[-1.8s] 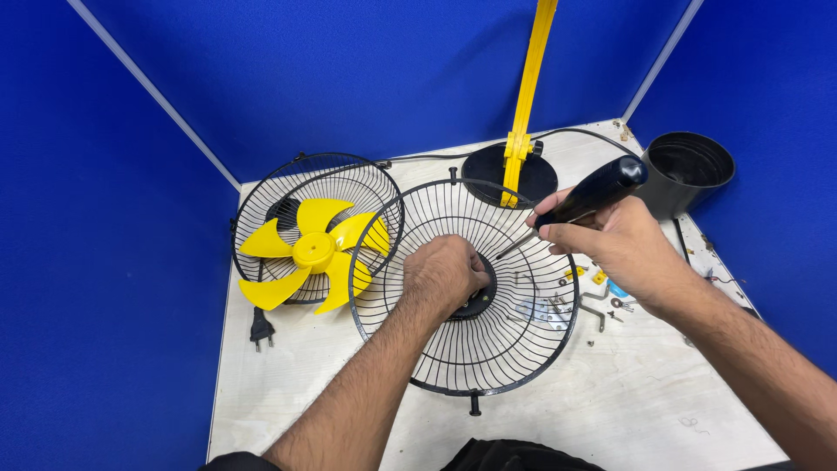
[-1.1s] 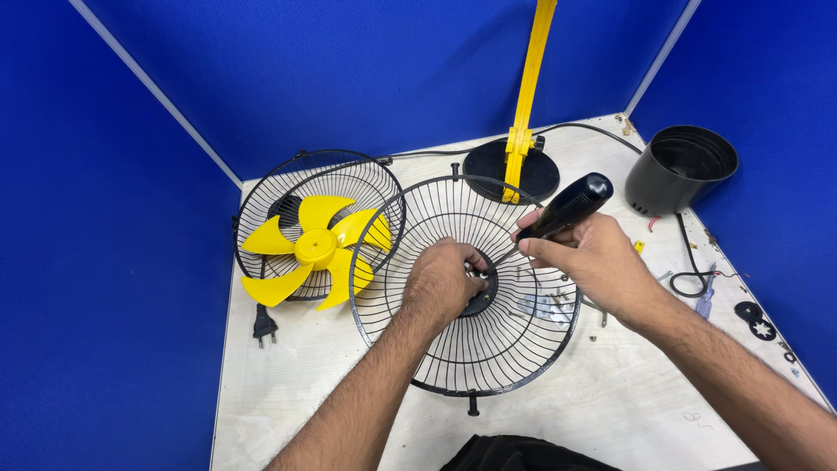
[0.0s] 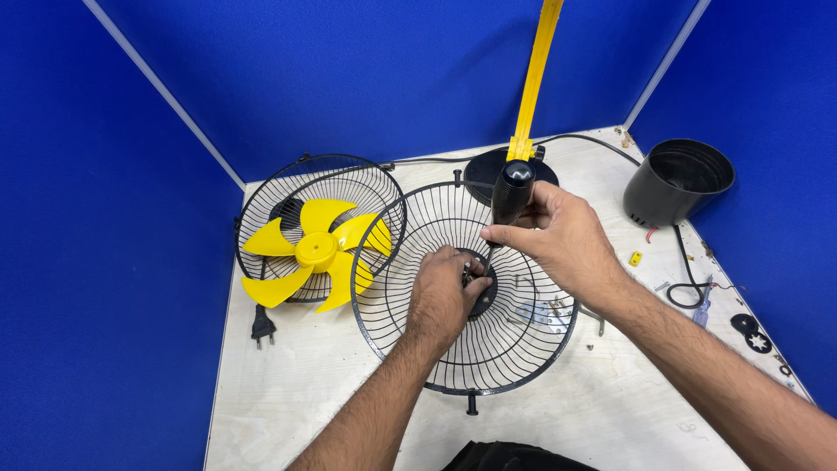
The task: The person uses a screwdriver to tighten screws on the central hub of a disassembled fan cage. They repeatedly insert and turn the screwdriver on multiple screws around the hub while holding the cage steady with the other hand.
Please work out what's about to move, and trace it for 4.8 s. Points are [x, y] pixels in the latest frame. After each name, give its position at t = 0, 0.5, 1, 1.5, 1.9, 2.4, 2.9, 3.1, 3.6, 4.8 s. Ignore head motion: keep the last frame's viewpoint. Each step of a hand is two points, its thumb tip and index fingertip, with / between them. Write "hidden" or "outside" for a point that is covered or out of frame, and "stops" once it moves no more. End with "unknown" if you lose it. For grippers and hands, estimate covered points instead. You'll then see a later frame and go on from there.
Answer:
black-handled screwdriver: [506, 207] [503, 203] [516, 204] [519, 202] [528, 207] [588, 186] [589, 262] [592, 270] [594, 286] [593, 286]
right hand: [492, 235]/[508, 217] [495, 233]/[495, 213] [494, 234]/[497, 208] [504, 225]/[504, 202] [504, 232]/[505, 215] [570, 203]/[563, 172] [562, 272]/[558, 269] [567, 277]/[562, 268] [569, 290]/[568, 285] [565, 291]/[566, 287]

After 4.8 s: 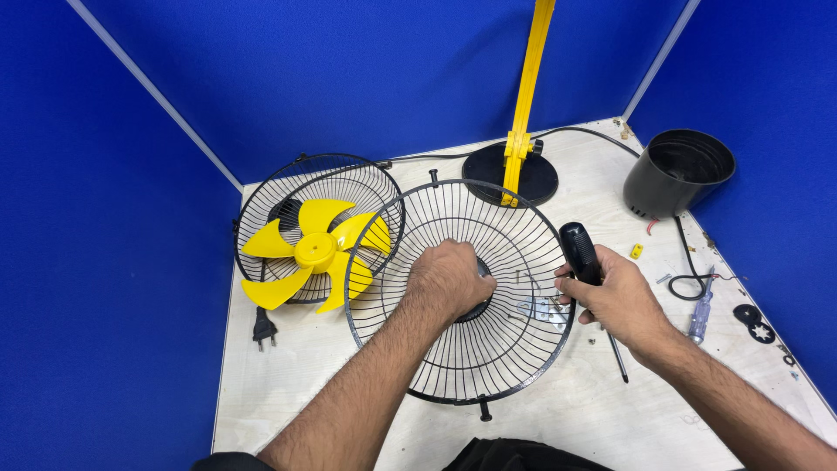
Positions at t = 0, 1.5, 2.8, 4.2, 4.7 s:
black-handled screwdriver: [591, 277] [590, 280] [587, 267] [628, 290] [619, 336]
left hand: [486, 283]/[464, 278] [491, 283]/[464, 282] [482, 265]/[474, 275] [472, 279]/[479, 269] [467, 288]/[460, 263]
right hand: [563, 283]/[565, 279] [562, 287]/[571, 281] [554, 270]/[572, 276] [598, 297]/[609, 306] [593, 344]/[599, 346]

